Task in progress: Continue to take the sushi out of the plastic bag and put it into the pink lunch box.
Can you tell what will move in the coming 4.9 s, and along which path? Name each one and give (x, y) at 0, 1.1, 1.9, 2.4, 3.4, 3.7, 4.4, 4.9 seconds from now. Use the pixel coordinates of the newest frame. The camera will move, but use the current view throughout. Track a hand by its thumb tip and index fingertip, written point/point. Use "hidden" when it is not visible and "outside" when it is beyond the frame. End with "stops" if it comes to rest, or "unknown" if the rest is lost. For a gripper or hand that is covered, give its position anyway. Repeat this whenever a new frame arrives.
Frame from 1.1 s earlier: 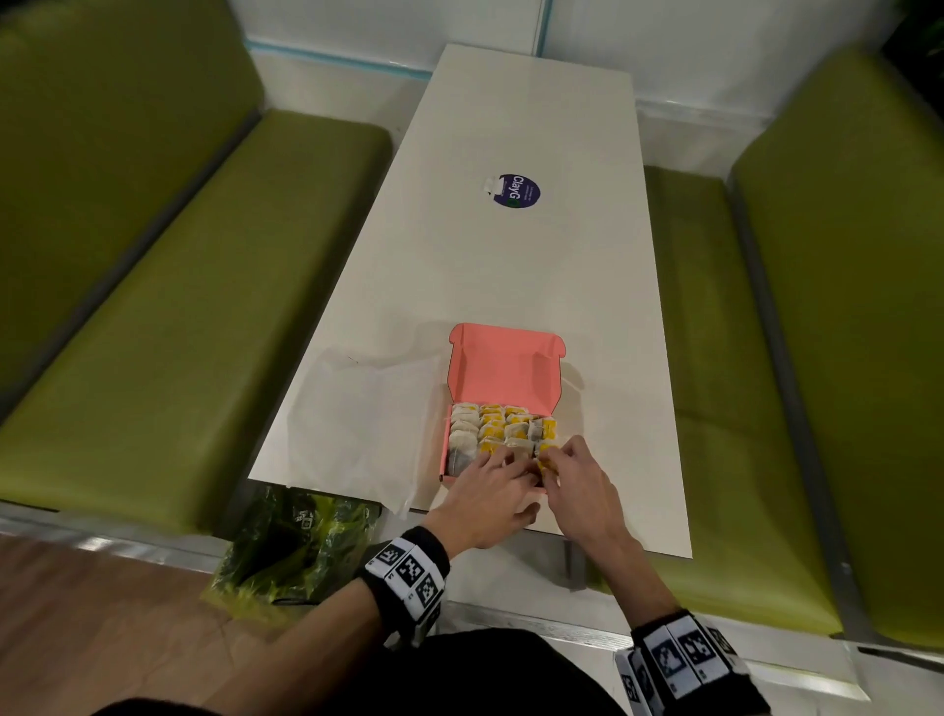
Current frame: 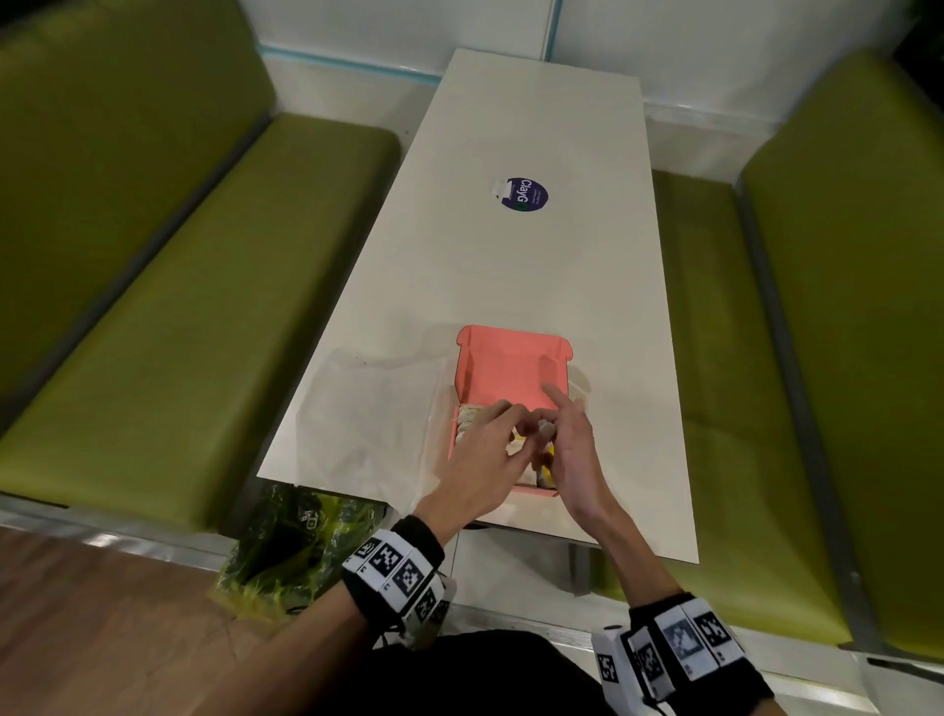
pale wrapped sushi piece: (543, 430) (503, 400) (513, 412) (507, 408) (516, 417) (494, 424) (471, 453) (471, 454)
left hand: (543, 431)/(532, 439) (493, 402)/(498, 401) (507, 399)/(512, 412) (493, 391)/(503, 396) (507, 421)/(509, 426) (493, 422)/(498, 426) (463, 473)/(463, 469) (464, 485)/(465, 474)
right hand: (563, 398)/(538, 381) (506, 442)/(506, 423) (524, 398)/(515, 406) (510, 414)/(503, 420) (527, 394)/(524, 400) (496, 423)/(503, 421) (471, 459)/(468, 458) (471, 467)/(454, 453)

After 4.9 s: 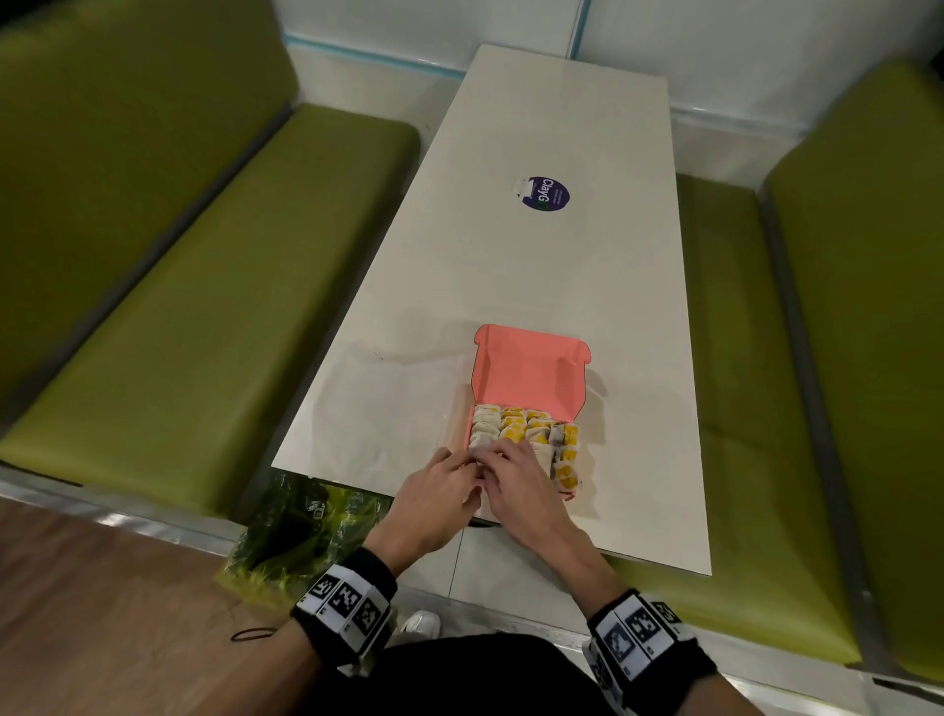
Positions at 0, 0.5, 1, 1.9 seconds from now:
pink lunch box: (527, 409) (527, 409) (533, 409) (553, 325)
left hand: (478, 485)/(479, 474) (480, 483)/(475, 437) (487, 470)/(481, 439) (503, 378)/(503, 360)
right hand: (485, 468)/(468, 452) (502, 472)/(496, 451) (541, 484)/(578, 443) (559, 391)/(582, 361)

